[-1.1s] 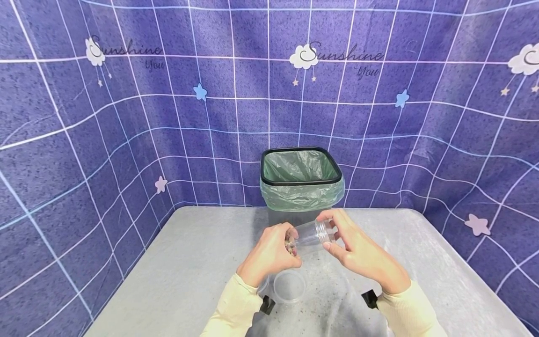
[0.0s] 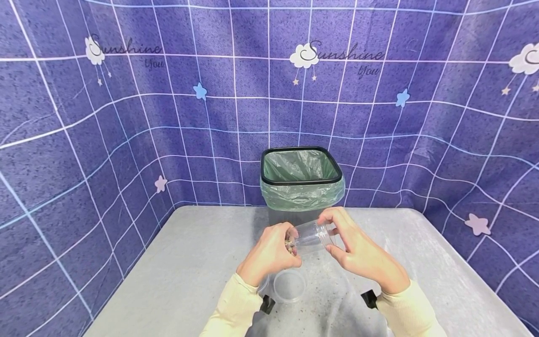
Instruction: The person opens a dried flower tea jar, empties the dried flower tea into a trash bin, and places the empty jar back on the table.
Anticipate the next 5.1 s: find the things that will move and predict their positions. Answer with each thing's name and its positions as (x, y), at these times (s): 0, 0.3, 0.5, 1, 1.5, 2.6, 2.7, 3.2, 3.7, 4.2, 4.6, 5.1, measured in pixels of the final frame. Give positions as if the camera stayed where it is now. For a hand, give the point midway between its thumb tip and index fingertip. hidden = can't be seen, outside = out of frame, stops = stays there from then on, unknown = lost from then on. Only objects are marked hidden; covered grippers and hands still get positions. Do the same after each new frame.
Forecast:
small clear screw lid: (328, 233) (327, 233) (327, 231) (328, 229) (329, 230) (329, 232) (329, 232) (330, 230) (329, 230) (329, 231) (330, 231) (336, 226)
right hand: (319, 236) (319, 235) (317, 231) (316, 220) (317, 221) (316, 224) (316, 224) (316, 225) (317, 229) (319, 232) (320, 232) (328, 228)

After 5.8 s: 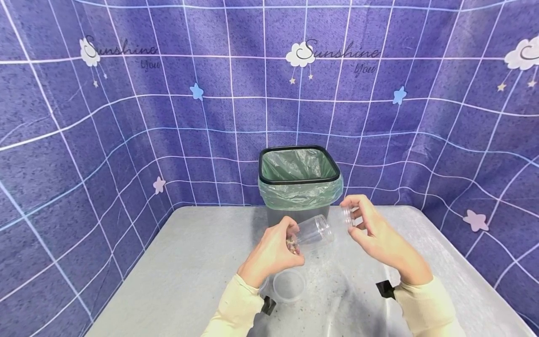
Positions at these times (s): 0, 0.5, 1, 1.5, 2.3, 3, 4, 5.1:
small clear screw lid: (350, 217) (359, 213) (368, 211) (376, 208) (373, 211) (364, 232) (362, 276) (364, 288)
left hand: (292, 244) (300, 247) (305, 248) (305, 248) (301, 245) stops
right hand: (342, 217) (349, 213) (357, 210) (365, 206) (363, 211) (355, 233) (354, 277) (351, 292)

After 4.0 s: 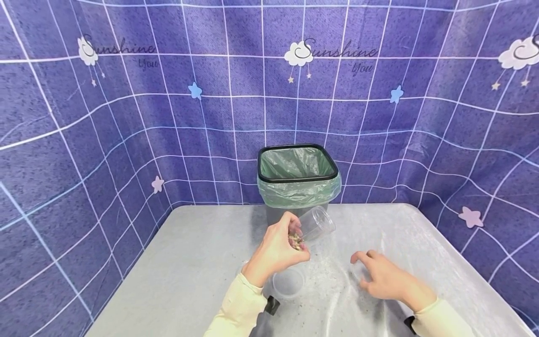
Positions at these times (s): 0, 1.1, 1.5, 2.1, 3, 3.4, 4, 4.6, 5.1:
tall clear plastic jar: (311, 227) (312, 228) (312, 228) (311, 228) (307, 227) (304, 226) (299, 222) (296, 220) (293, 218)
small clear screw lid: (360, 271) (362, 284) stops
left hand: (295, 239) (296, 241) (296, 241) (296, 241) (293, 238) (291, 236) (285, 232) (283, 231) (279, 228)
right hand: (352, 273) (349, 288) (349, 287) (346, 275) (342, 200) (328, 182) (311, 178) stops

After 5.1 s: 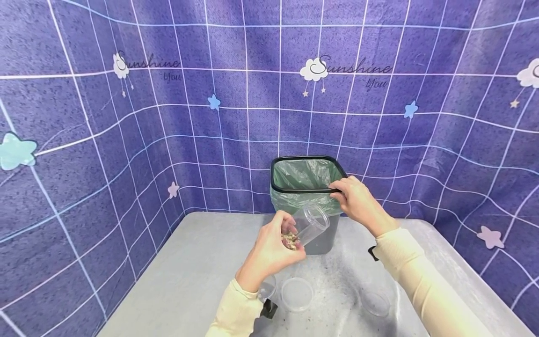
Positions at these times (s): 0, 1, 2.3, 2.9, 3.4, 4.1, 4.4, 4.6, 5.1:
tall clear plastic jar: (305, 227) (292, 208) (284, 164) (279, 156) (281, 151) (280, 148) (284, 150) stops
left hand: (291, 237) (278, 220) (266, 176) (261, 165) (264, 159) (263, 149) (266, 147) stops

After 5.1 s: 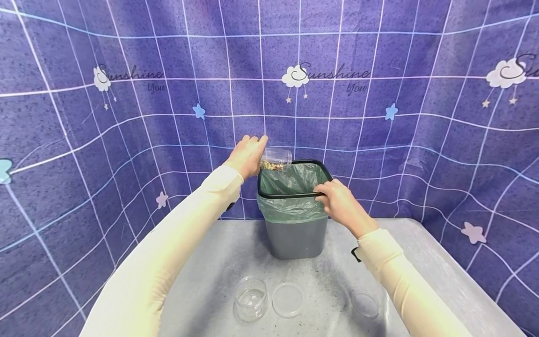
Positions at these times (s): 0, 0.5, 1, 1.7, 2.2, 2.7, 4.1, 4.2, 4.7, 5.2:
left hand: (254, 154) (258, 153) (258, 154) (258, 153) (261, 151) (268, 149) (270, 153) (269, 152) (257, 153) (252, 160)

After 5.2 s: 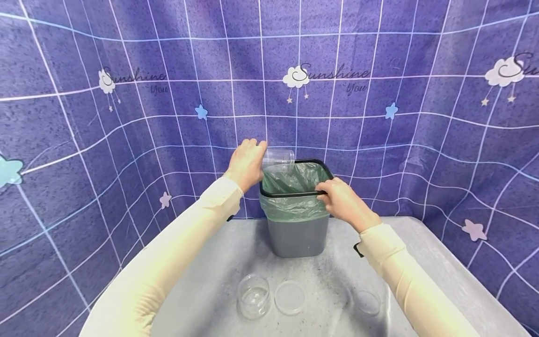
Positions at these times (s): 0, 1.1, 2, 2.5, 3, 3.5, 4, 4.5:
tall clear plastic jar: (275, 160) (280, 157) (278, 166) (275, 177) (288, 192) (306, 219) (322, 248) (327, 267)
left hand: (253, 160) (266, 170) (269, 181) (272, 191) (287, 208) (306, 231) (320, 260) (326, 277)
right hand: (312, 196) (312, 193) (320, 192) (327, 196) (335, 202) (340, 206) (347, 210) (352, 214)

